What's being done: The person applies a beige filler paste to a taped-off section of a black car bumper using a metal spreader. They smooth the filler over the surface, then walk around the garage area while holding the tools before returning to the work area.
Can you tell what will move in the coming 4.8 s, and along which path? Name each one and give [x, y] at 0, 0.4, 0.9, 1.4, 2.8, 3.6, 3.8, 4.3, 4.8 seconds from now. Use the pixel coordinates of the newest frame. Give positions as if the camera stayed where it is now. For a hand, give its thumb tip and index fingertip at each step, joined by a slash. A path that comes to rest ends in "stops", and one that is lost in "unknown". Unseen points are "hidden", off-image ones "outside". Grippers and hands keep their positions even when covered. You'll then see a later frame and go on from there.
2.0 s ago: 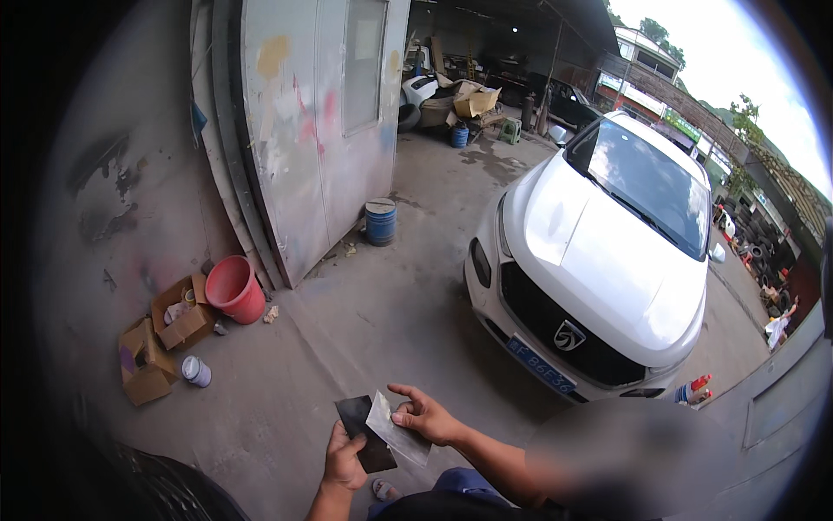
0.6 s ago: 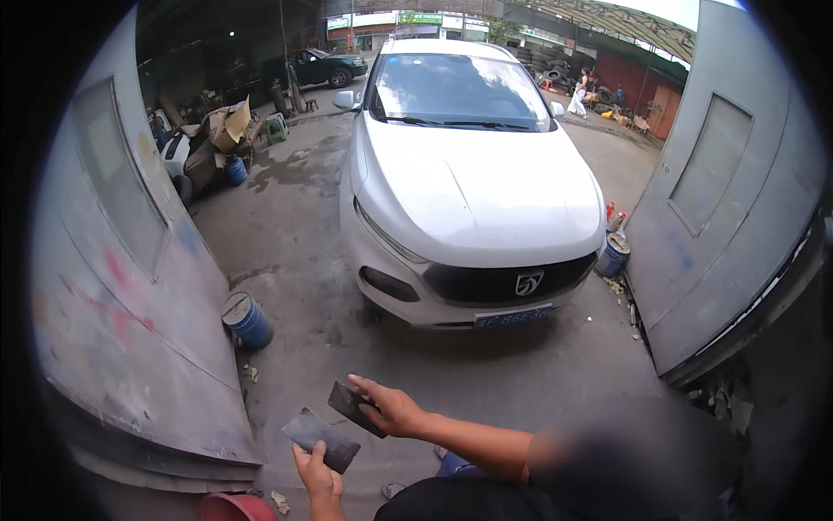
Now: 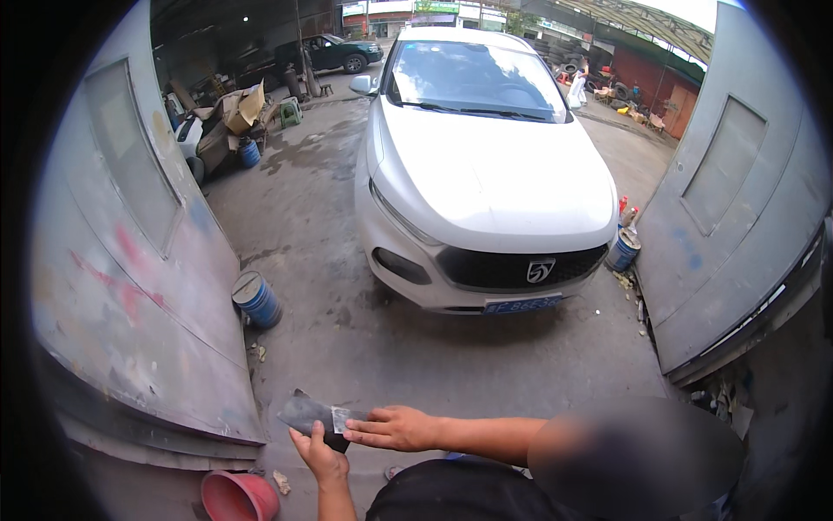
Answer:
dark metal spreader: [312, 421] [299, 419] [331, 421] [298, 422] [315, 442] [320, 462] [315, 459] [310, 434] [306, 431]
filler-smeared metal spreader: [344, 421] [383, 386] [362, 406] [347, 418] [334, 402] [337, 423] [322, 401] [315, 424] [349, 427]
left hand: [319, 424]/[300, 407] [300, 421]/[285, 400] [328, 420]/[318, 400] [303, 425]/[292, 422] [292, 435]/[309, 421] [300, 455]/[326, 439] [289, 450]/[315, 438] [302, 435]/[290, 428] [296, 429]/[289, 415]
right hand: [378, 436]/[348, 432] [390, 384]/[381, 350] [350, 393]/[341, 367] [348, 404]/[334, 372] [323, 390]/[323, 362] [332, 410]/[312, 378] [324, 391]/[306, 354] [348, 427]/[314, 422] [342, 416]/[325, 383]

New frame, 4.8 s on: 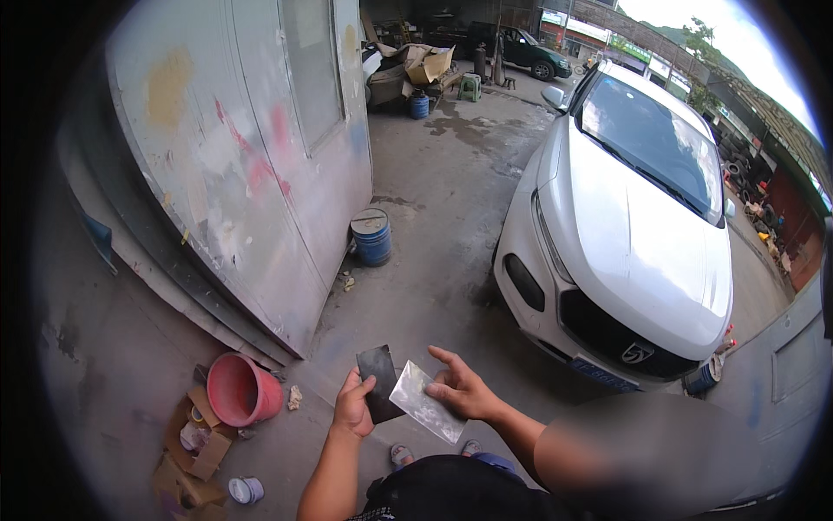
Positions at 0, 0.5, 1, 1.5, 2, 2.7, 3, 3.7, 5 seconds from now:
dark metal spreader: [380, 383] [351, 387] [346, 397] [329, 361] [364, 305] [401, 242] [399, 213] [402, 208] [448, 130]
filler-smeared metal spreader: [427, 402] [428, 398] [416, 389] [373, 399] [393, 370] [417, 291] [404, 252] [415, 170] [464, 147]
left hand: [373, 376]/[373, 360] [346, 385]/[336, 369] [338, 392]/[332, 375] [327, 366]/[323, 342] [359, 316]/[360, 292] [402, 262]/[397, 246] [391, 227]/[398, 218] [394, 199]/[398, 208] [449, 131]/[448, 129]
right hand: [429, 390]/[430, 353] [428, 387]/[431, 356] [415, 375]/[422, 344] [377, 387]/[382, 358] [394, 354]/[393, 334] [418, 270]/[414, 260] [406, 236]/[405, 227] [423, 168]/[419, 158] [469, 142]/[472, 139]

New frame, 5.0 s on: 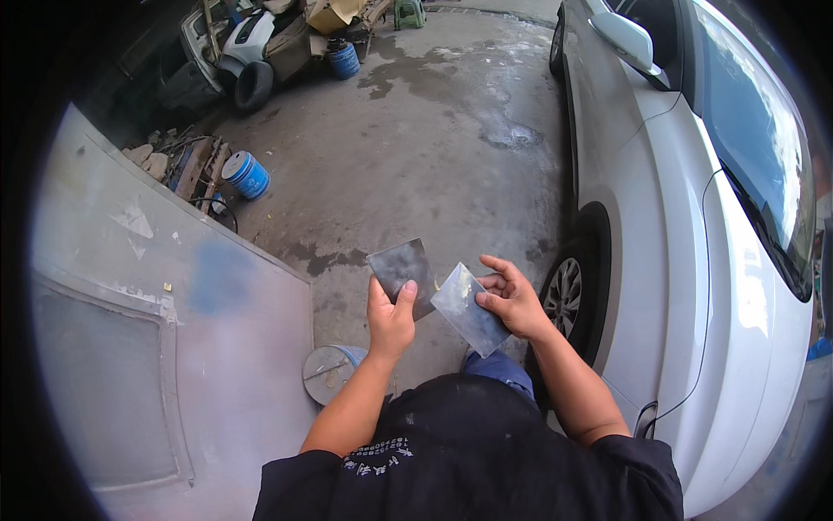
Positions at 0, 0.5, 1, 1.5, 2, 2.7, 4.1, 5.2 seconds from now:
dark metal spreader: [404, 276] [423, 172] [437, 112] [459, 66] [478, 59] [498, 80] [515, 119] [536, 92]
filler-smeared metal spreader: [470, 309] [493, 161] [475, 102] [491, 57] [512, 55] [520, 89] [525, 125] [535, 89]
left hand: [410, 283]/[402, 265] [408, 143]/[422, 159] [456, 97]/[458, 103] [471, 59]/[470, 65] [490, 54]/[489, 58] [515, 76]/[518, 81] [540, 116]/[534, 126] [539, 90]/[545, 93]
right hand: [484, 291]/[487, 254] [498, 150]/[502, 132] [475, 95]/[474, 87] [494, 53]/[493, 48] [515, 51]/[521, 50] [526, 86]/[541, 90] [531, 124]/[550, 138] [526, 87]/[542, 92]

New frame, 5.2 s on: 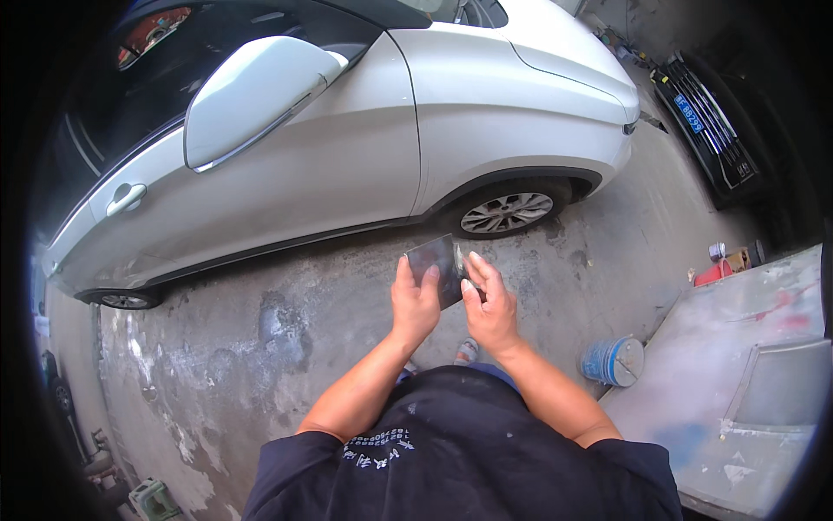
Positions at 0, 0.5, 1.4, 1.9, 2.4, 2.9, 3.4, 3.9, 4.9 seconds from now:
dark metal spreader: [435, 271] [542, 259] [646, 232] [666, 221] [681, 222] [691, 225] [691, 201] [685, 192] [691, 199]
filler-smeared metal spreader: [465, 267] [562, 272] [651, 256] [686, 248] [702, 248] [708, 243] [711, 223] [700, 194] [715, 208]
left hand: [433, 266]/[429, 256] [543, 255]/[539, 244] [648, 229]/[648, 221] [668, 218]/[669, 213] [694, 216]/[688, 223] [702, 229]/[698, 231] [703, 202]/[699, 203] [689, 182]/[689, 181] [694, 187]/[694, 185]
right hand: [466, 282]/[475, 253] [556, 292]/[572, 268] [645, 264]/[663, 251] [696, 250]/[702, 249] [707, 250]/[711, 243] [712, 244]/[715, 239] [716, 224]/[719, 220] [707, 198]/[705, 189] [716, 202]/[714, 193]

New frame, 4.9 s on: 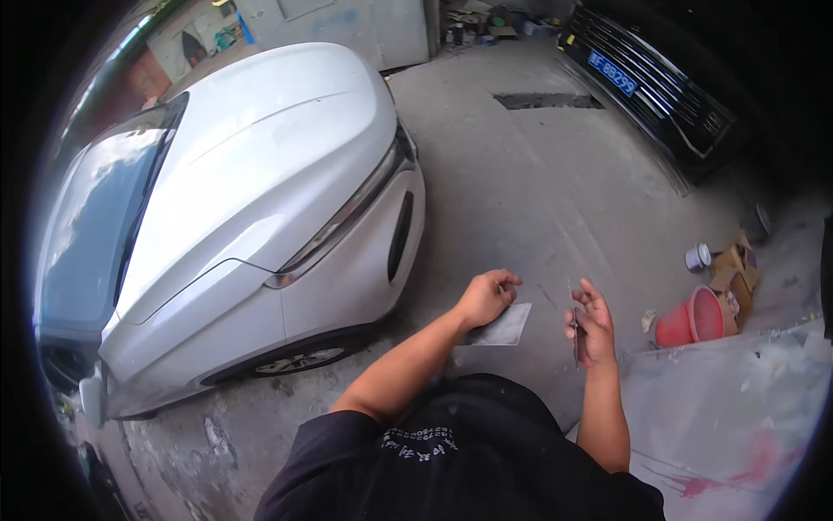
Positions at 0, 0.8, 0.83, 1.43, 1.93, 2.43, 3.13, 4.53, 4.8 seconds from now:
dark metal spreader: [498, 326] [532, 316] [537, 314] [533, 301] [535, 280] [527, 271] [531, 270] [554, 302] [538, 308]
filler-smeared metal spreader: [575, 326] [582, 330] [580, 329] [576, 311] [573, 315] [571, 308] [574, 305] [619, 319] [611, 336]
left hand: [512, 291]/[517, 283] [541, 290]/[539, 291] [541, 291]/[539, 288] [532, 285]/[527, 272] [535, 265]/[528, 251] [529, 258]/[522, 244] [534, 256]/[525, 242] [559, 290]/[559, 274] [554, 279]/[556, 284]
right hand: [578, 312]/[585, 281] [607, 324]/[588, 303] [603, 324]/[587, 302] [572, 322]/[601, 294] [572, 321]/[603, 290] [574, 314]/[600, 279] [574, 314]/[601, 280] [629, 307]/[644, 277] [624, 320]/[646, 287]

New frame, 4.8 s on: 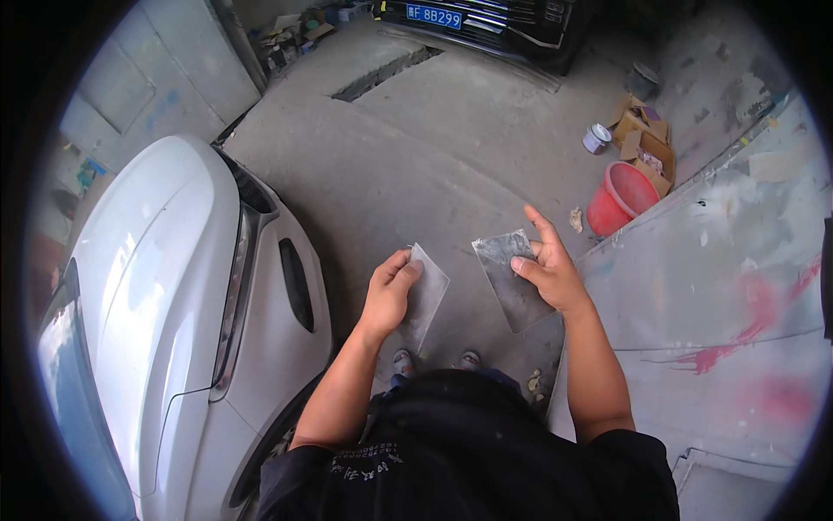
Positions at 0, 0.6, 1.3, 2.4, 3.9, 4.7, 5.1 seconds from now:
dark metal spreader: [422, 297] [427, 323] [431, 318] [422, 323] [409, 279] [414, 285] [401, 279]
filler-smeared metal spreader: [513, 280] [497, 300] [488, 296] [491, 295] [500, 263] [419, 288] [401, 266]
left hand: [420, 261]/[428, 263] [452, 281]/[447, 291] [455, 277]/[455, 278] [430, 279]/[428, 261] [394, 251]/[405, 250] [384, 262]/[422, 248] [378, 266]/[420, 253]
right hand: [515, 259]/[526, 210] [497, 290]/[497, 238] [490, 278]/[497, 235] [498, 275]/[509, 237] [505, 263]/[542, 219] [443, 304]/[442, 266] [416, 280]/[417, 237]

